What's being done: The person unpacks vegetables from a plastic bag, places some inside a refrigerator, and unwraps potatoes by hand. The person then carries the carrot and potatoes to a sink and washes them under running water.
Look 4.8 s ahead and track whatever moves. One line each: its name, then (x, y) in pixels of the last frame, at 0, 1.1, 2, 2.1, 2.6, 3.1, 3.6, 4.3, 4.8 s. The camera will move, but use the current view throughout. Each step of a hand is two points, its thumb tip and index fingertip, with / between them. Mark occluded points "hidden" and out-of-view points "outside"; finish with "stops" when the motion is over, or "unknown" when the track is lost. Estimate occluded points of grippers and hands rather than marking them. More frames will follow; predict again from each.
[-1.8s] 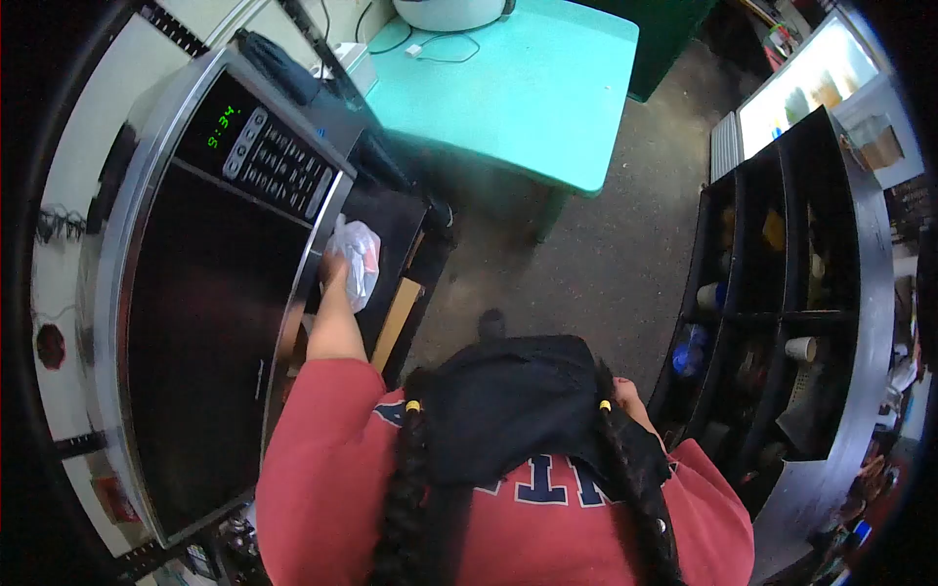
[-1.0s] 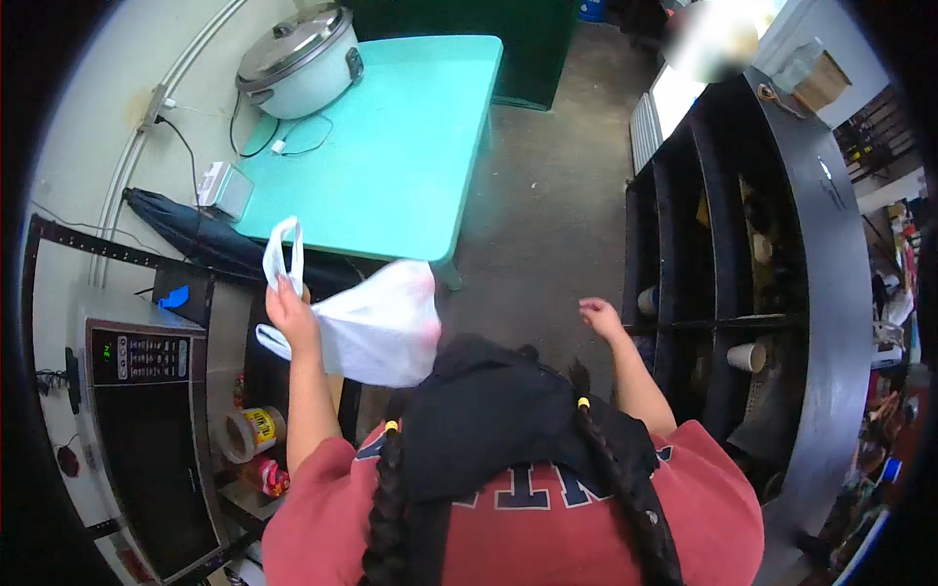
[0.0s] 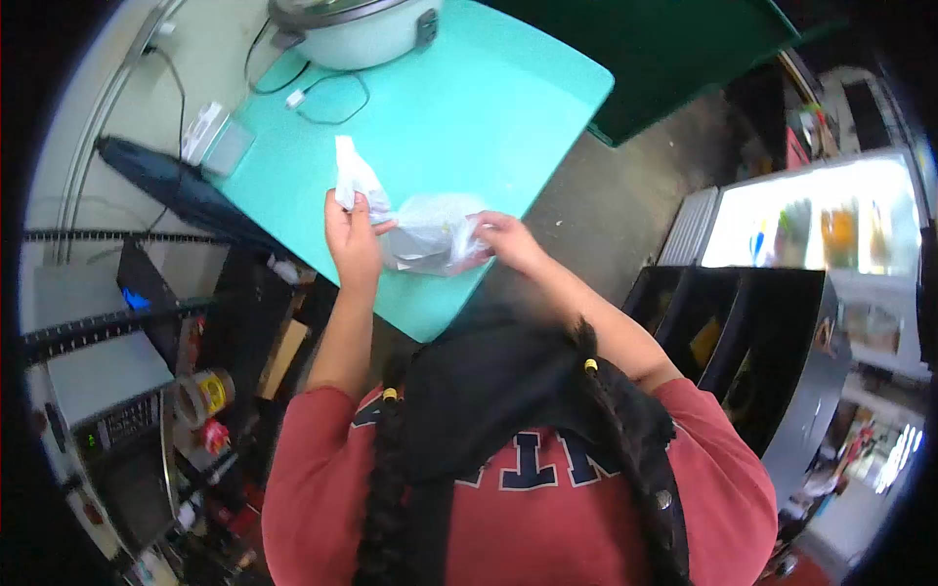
white plastic bag of vegetables: (429, 234) (461, 173) (432, 205) (430, 206) (438, 224) (430, 224) (423, 214) (429, 191) (435, 190)
left hand: (351, 188)/(358, 176) (442, 210)/(409, 176) (411, 270)/(383, 234) (413, 263)/(382, 232) (380, 248)/(373, 237) (390, 274)/(391, 258) (368, 227)/(362, 226) (443, 213)/(440, 203) (455, 218)/(452, 215)
right hand: (471, 228)/(466, 222) (508, 110)/(493, 103) (434, 227)/(400, 203) (434, 229)/(397, 206) (446, 230)/(421, 219) (420, 189)/(408, 189) (417, 189)/(397, 189) (474, 189)/(469, 181) (457, 187)/(447, 167)

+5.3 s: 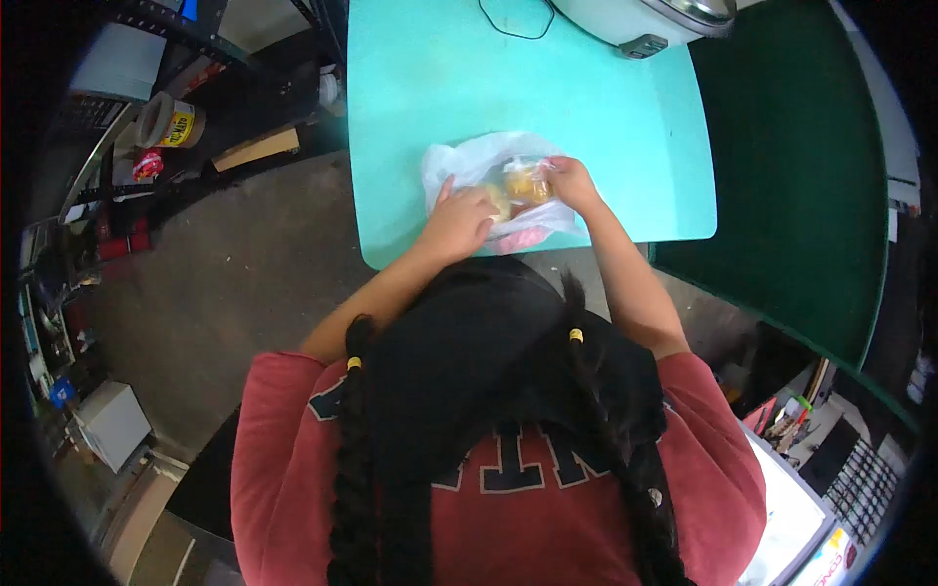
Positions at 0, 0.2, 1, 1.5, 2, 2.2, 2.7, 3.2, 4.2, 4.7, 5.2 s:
white plastic bag of vegetables: (495, 183) (493, 187) (518, 182) (509, 184) (517, 190) (514, 183) (516, 202) (496, 210) (515, 216) (505, 185) (492, 192)
plastic-wrapped potatoes: (528, 183) (561, 178) (424, 107) (410, 113) stops
orange carrot: hidden hidden hidden hidden hidden hidden hidden (519, 235) (462, 208) (397, 151) (369, 186)
left hand: (487, 219)/(493, 213) (501, 200)/(500, 167) (431, 97)/(409, 83) (423, 98)/(394, 100) (445, 121)/(436, 98) (517, 228)/(534, 215) (502, 272)/(516, 267) (471, 233)/(440, 199) (448, 187)/(470, 178) (384, 126)/(418, 106) (358, 161)/(410, 127)
right hand: (544, 167)/(544, 159) (570, 163)/(555, 155) (607, 183)/(602, 167) (544, 210)/(546, 189) (549, 256)/(549, 249) (543, 249)/(544, 237) (536, 232)/(539, 226) (536, 247)/(538, 221) (555, 233)/(557, 183) (596, 209)/(606, 199) (593, 206)/(603, 199)

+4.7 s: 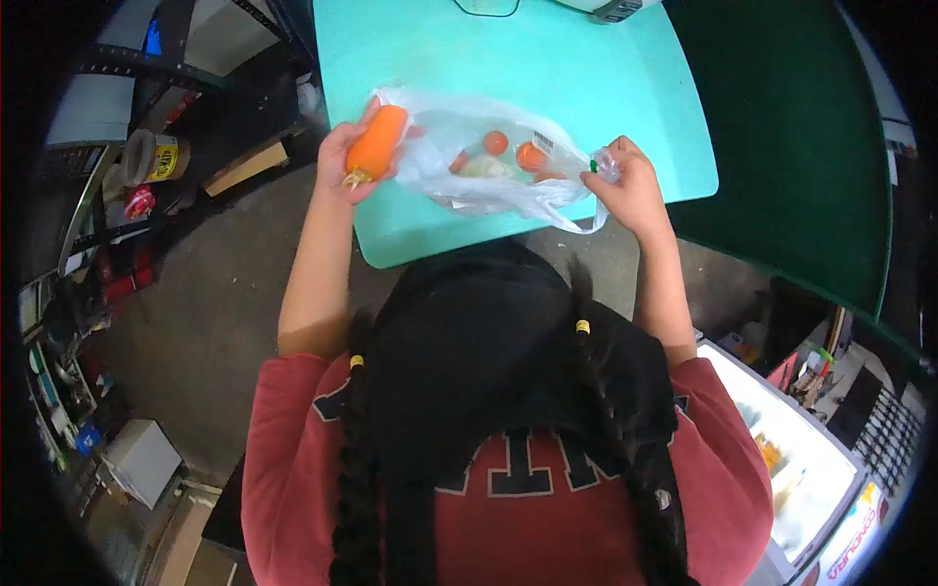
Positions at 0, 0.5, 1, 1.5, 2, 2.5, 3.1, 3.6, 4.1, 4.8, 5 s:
white plastic bag of vegetables: (491, 161) (478, 169) (467, 172) (469, 192) (461, 181) (461, 177) (463, 206) (518, 193) (576, 204) (590, 249) (577, 242)
orange carrot: (375, 144) (354, 182) (352, 216) (348, 207) (340, 196) (339, 185) (368, 209) (409, 163) stops
left hand: (358, 121)/(392, 96) (335, 158)/(385, 117) (332, 196)/(386, 146) (324, 195)/(382, 141) (312, 179)/(374, 124) (304, 152)/(369, 114) (350, 232)/(397, 138) (408, 175)/(420, 130) (508, 182)/(523, 147) (527, 279)/(553, 283) (512, 281)/(528, 285)
right hand: (589, 174)/(599, 162) (587, 171)/(596, 162) (564, 178)/(582, 150) (437, 234)/(424, 191) (513, 215)/(536, 169) (562, 193)/(590, 146) (444, 161)/(432, 117) (584, 138)/(568, 130) (654, 193)/(642, 178) (659, 239)/(643, 219) (655, 231)/(640, 215)

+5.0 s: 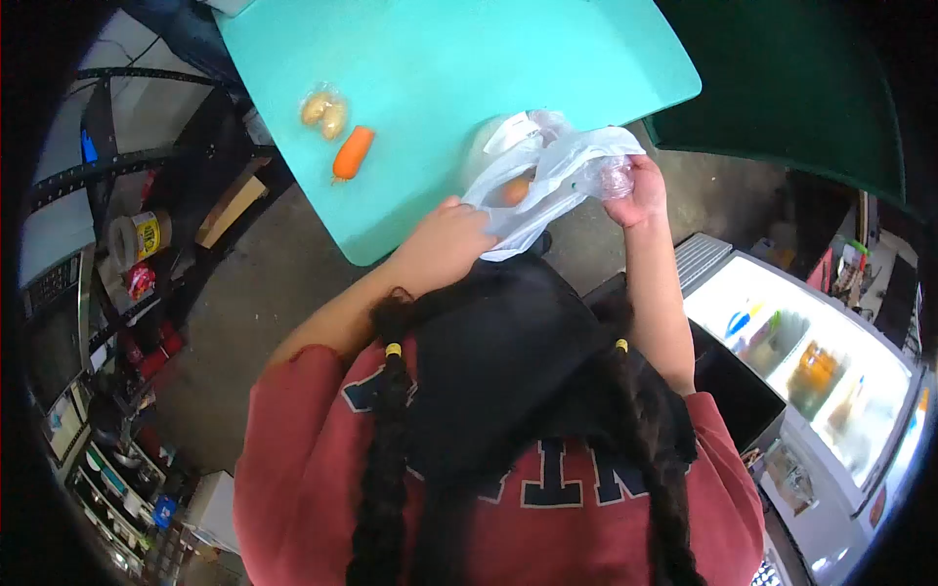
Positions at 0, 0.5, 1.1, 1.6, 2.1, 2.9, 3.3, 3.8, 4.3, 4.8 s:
white plastic bag of vegetables: (535, 176) (597, 168) (766, 316) (800, 286) (825, 259) (835, 256) (836, 245) (830, 227) (814, 237) (787, 246)
glass refrigerator door: (806, 366) (806, 366) (806, 366) (806, 366) (806, 366) (806, 366) (806, 366) (831, 367) (817, 361) (832, 313)
left hand: (473, 239)/(494, 239) (502, 171)/(522, 170) (788, 298)/(796, 304) (776, 275)/(803, 265) (818, 261)/(817, 265) (848, 252)/(847, 253) (849, 254)/(846, 255) (837, 239)/(830, 241) (814, 244)/(807, 242) (798, 246)/(790, 244)
right hand: (626, 140)/(602, 126) (692, 171)/(676, 159) (737, 314)/(754, 274) (824, 279)/(820, 270) (851, 276)/(851, 268) (853, 305)/(854, 301) (860, 288)/(860, 284) (855, 298)/(852, 302) (849, 308)/(844, 313) (839, 261)/(832, 269)

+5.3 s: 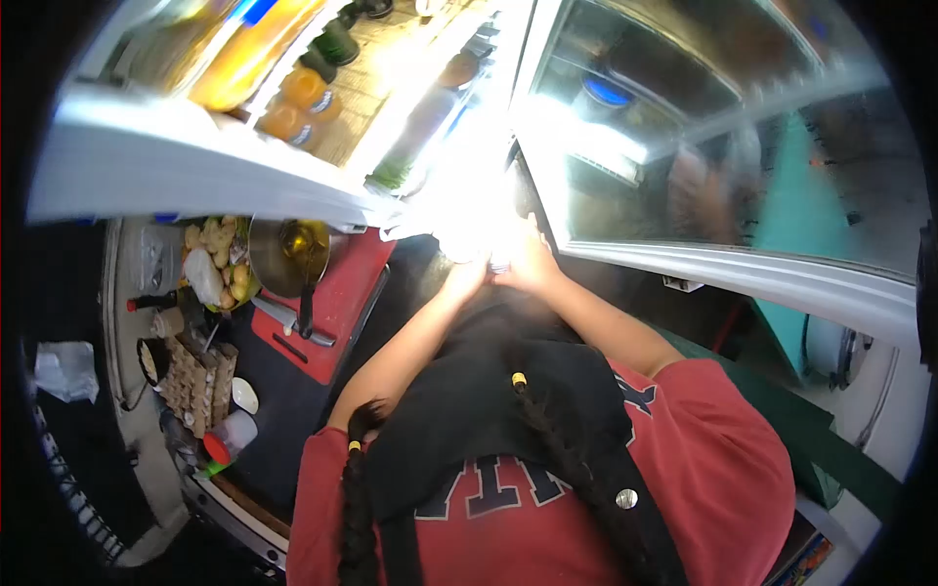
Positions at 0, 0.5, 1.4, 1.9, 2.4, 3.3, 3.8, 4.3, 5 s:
white plastic bag of vegetables: (469, 234) (492, 214) (414, 156) (416, 150) (423, 125) (423, 125) (423, 125) (423, 125) hidden
glass refrigerator door: (703, 154) (703, 154) (703, 154) (703, 154) (703, 154) (676, 75) outside outside outside
left hand: (491, 237)/(493, 230) (439, 189)/(460, 191) (426, 243)/(436, 241) (426, 241)/(436, 238) (415, 274)/(423, 273) (444, 323)/(447, 320) (479, 305)/(476, 283) (478, 213)/(461, 202) (732, 128)/(730, 124)
right hand: (492, 274)/(498, 217) (505, 181)/(503, 171) (406, 81)/(408, 83) (423, 140)/(429, 139) (561, 259)/(561, 258) (544, 275)/(563, 250) (490, 271)/(488, 254) (628, 246)/(627, 248) (700, 196)/(697, 198)

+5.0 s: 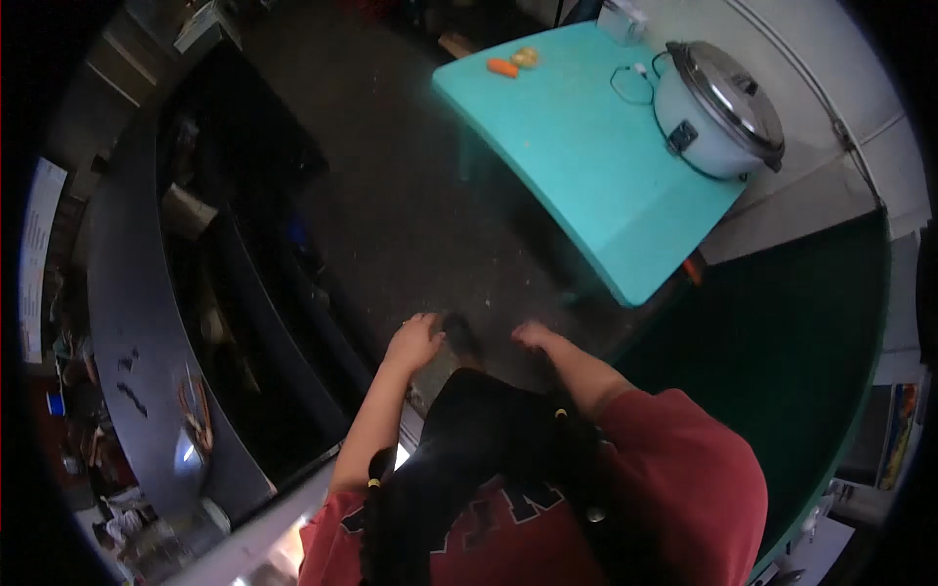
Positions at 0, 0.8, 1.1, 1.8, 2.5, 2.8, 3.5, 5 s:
plastic-wrapped potatoes: (525, 57) (525, 57) (525, 57) (527, 52) (316, 90) (285, 136) (362, 257) outside
orange carrot: (503, 67) (503, 67) (496, 67) (427, 72) (289, 117) (275, 153) (394, 267) (626, 575)
left hand: (441, 335)/(436, 319) (410, 146)/(413, 150) (443, 79)/(444, 83) (430, 42)/(431, 48) (269, 98)/(283, 94) (246, 147)/(255, 134) (380, 282)/(359, 272) outside
right hand: (513, 332)/(514, 333) (495, 70)/(496, 60) (489, 54)/(495, 44) (501, 42)/(521, 28) (302, 79)/(300, 78) (267, 110)/(256, 124) (309, 240)/(315, 256) outside

